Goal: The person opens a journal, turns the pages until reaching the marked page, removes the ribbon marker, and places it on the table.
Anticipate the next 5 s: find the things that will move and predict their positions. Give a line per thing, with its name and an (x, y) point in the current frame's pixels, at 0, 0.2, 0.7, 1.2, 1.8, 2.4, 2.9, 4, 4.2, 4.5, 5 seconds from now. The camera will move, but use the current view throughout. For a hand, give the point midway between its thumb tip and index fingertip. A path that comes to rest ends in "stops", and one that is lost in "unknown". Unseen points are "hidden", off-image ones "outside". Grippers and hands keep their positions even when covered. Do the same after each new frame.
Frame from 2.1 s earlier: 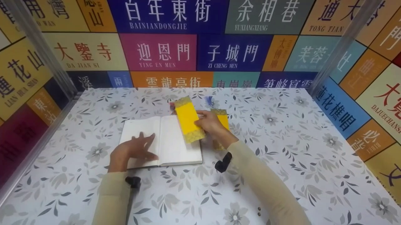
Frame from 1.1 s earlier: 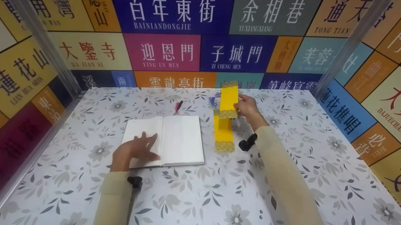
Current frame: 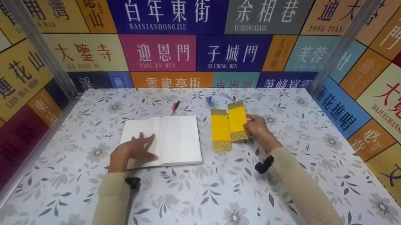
right hand: (249, 118) (249, 121) (250, 126) (250, 128) (245, 121) (215, 119) (191, 129) (179, 154) (181, 153) (188, 148) (198, 125)

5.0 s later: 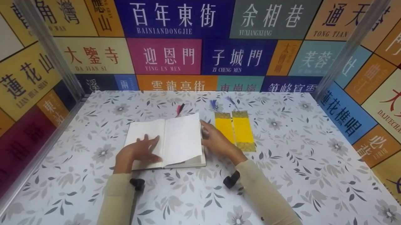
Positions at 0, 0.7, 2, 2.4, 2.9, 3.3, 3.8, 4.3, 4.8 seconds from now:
left hand: (164, 144) (164, 143) (154, 116) (159, 114) (165, 127) (155, 128) (146, 132) (156, 141) (165, 144)
right hand: (202, 128) (203, 125) (181, 120) (172, 122) (167, 123) (171, 124) (178, 125) (178, 137) (180, 140)

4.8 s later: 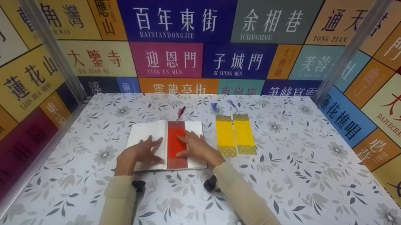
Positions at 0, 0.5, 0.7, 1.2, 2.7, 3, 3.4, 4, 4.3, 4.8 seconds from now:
red bookmark with tassel: (177, 144) (177, 144) (177, 144) (176, 145) (174, 141) (174, 132) (182, 126) (211, 117) (226, 114) (245, 107)
right hand: (181, 143) (182, 139) (182, 138) (182, 137) (183, 132) (184, 125) (193, 116) (220, 108) (235, 108) (256, 103)

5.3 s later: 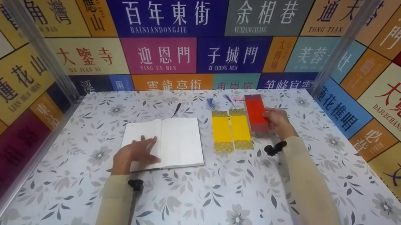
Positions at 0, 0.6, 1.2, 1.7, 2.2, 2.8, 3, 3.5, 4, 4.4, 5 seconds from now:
red bookmark with tassel: (256, 113) (259, 125) stops
right hand: (267, 109) (271, 120) (270, 123) (271, 123) (262, 116) (225, 119) (212, 128) (190, 142) (178, 153) (179, 156) (186, 151)

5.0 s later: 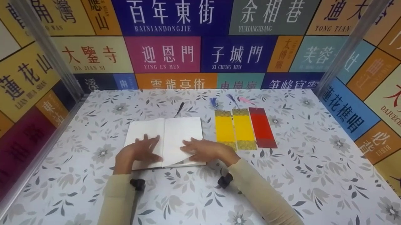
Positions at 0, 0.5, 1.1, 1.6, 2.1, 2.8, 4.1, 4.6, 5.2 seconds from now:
right hand: (189, 150) (200, 130) (203, 118) (200, 118) (198, 121) (188, 118) (164, 132) (170, 137) unknown

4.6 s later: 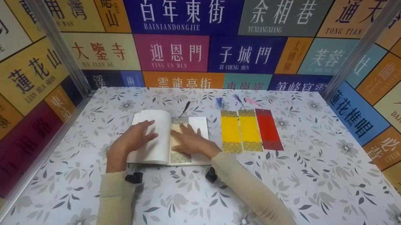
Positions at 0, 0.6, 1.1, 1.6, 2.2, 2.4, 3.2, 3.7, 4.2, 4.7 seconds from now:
cream bookmark with tassel: (180, 141) (180, 141) (180, 141) (181, 141) (182, 141) (181, 140) (181, 138) (181, 135) (189, 132) (210, 122)
left hand: (160, 124) (171, 139) stops

